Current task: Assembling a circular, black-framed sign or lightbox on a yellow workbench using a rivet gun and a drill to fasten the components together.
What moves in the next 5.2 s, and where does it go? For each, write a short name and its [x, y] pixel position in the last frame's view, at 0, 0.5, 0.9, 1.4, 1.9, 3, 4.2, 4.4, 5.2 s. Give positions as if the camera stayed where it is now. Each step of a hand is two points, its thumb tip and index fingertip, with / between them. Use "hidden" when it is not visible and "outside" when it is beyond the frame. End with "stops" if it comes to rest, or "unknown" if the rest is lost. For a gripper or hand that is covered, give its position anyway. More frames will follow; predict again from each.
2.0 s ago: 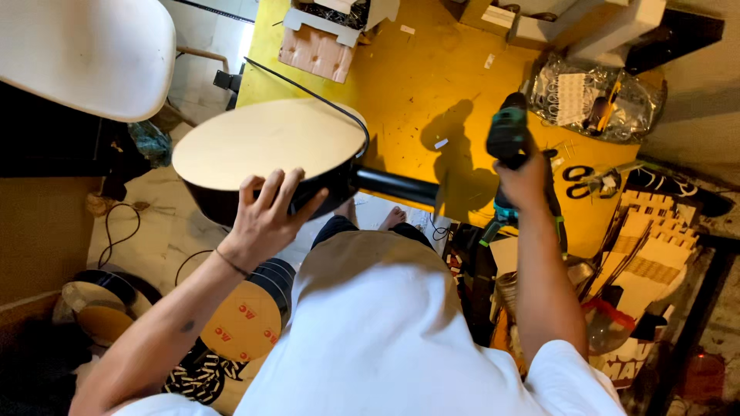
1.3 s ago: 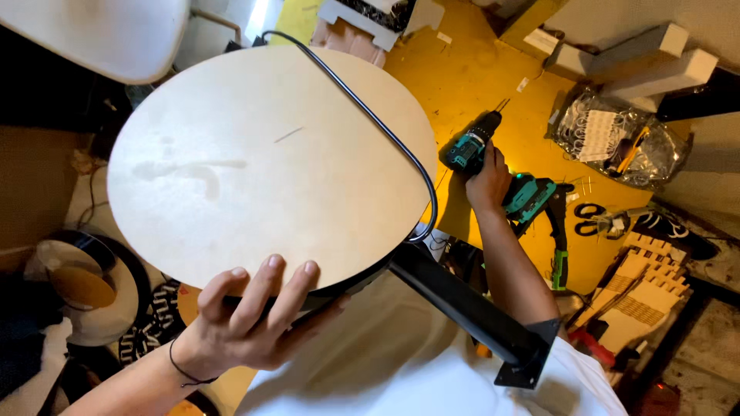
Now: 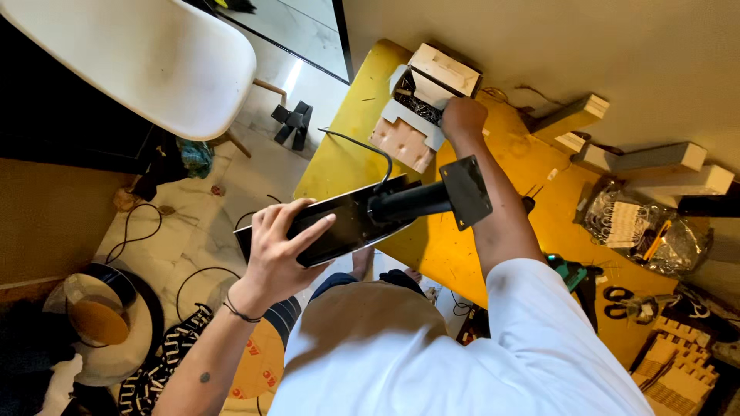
round black-framed lightbox with mounting arm: [324, 224] [330, 216] [365, 218] [421, 238] [430, 254] [435, 233] [442, 222] [441, 221] [433, 224]
black rivet gun with green handles: [585, 298] [585, 298] [585, 298] [585, 298] [585, 298] [589, 315] [602, 389] [566, 368] [515, 292]
small metal rivet: hidden hidden [495, 146] [504, 283] [490, 246] hidden hidden hidden hidden
left hand: [328, 255]/[333, 219] [329, 244]/[340, 208] [364, 246]/[381, 212] [431, 264]/[470, 246] [442, 280]/[478, 260] [431, 261]/[474, 233] [447, 253]/[484, 225] [450, 255]/[485, 226] [448, 258]/[489, 231]
right hand: [452, 113]/[451, 120] [457, 116]/[454, 126] [492, 156]/[503, 156] [498, 275]/[502, 274] [495, 249]/[489, 245] [566, 312]/[610, 312] [603, 385]/[602, 390] [562, 380]/[562, 347] [522, 295]/[521, 272]

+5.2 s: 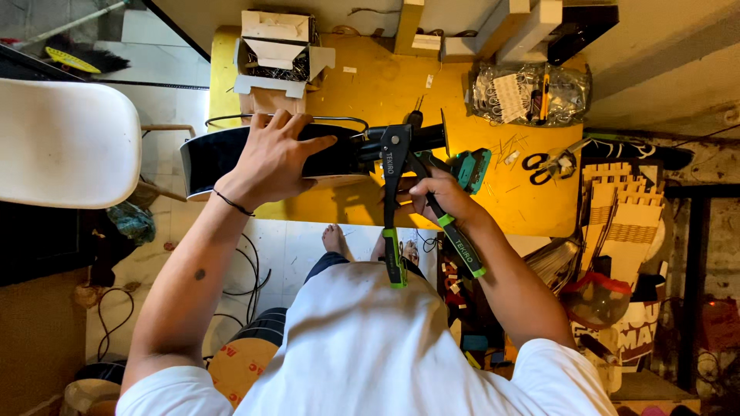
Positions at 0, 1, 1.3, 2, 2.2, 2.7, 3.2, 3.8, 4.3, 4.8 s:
black rivet gun with green handles: [410, 194] [406, 192] [406, 188] [393, 196] [385, 199] [400, 188] [385, 196] [397, 190] stops
right hand: [414, 193]/[407, 174] [413, 189]/[397, 163] [404, 188]/[391, 167] [365, 189]/[371, 189] [362, 192]/[370, 193] [382, 182]/[377, 179] [361, 188]/[370, 189] [379, 184]/[378, 179] [367, 184]/[373, 179] [370, 181]/[375, 175]

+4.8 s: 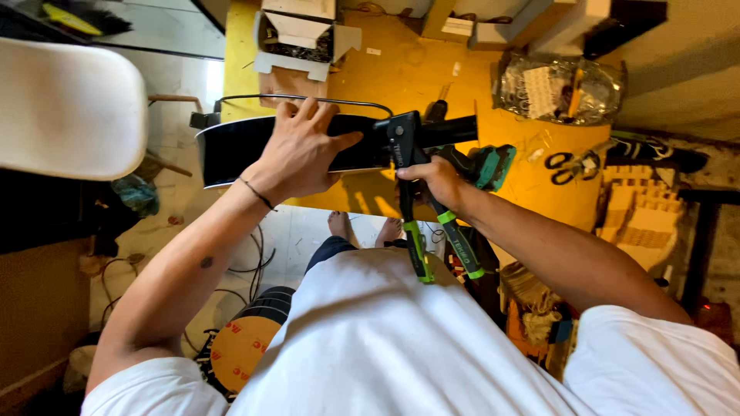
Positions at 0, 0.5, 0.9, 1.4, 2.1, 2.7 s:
black rivet gun with green handles: [420, 188] [420, 185] [430, 219] [539, 243] [529, 200] [539, 208]
left hand: [334, 178]/[353, 139] [333, 181]/[352, 139] [323, 179]/[341, 137] [309, 181]/[323, 117] [317, 179]/[314, 114] [288, 143]/[300, 114]
right hand: [393, 177]/[398, 170] [392, 179]/[399, 174] [415, 217]/[420, 220] [514, 225]/[530, 226] [508, 177]/[544, 177] [413, 222]/[397, 209]

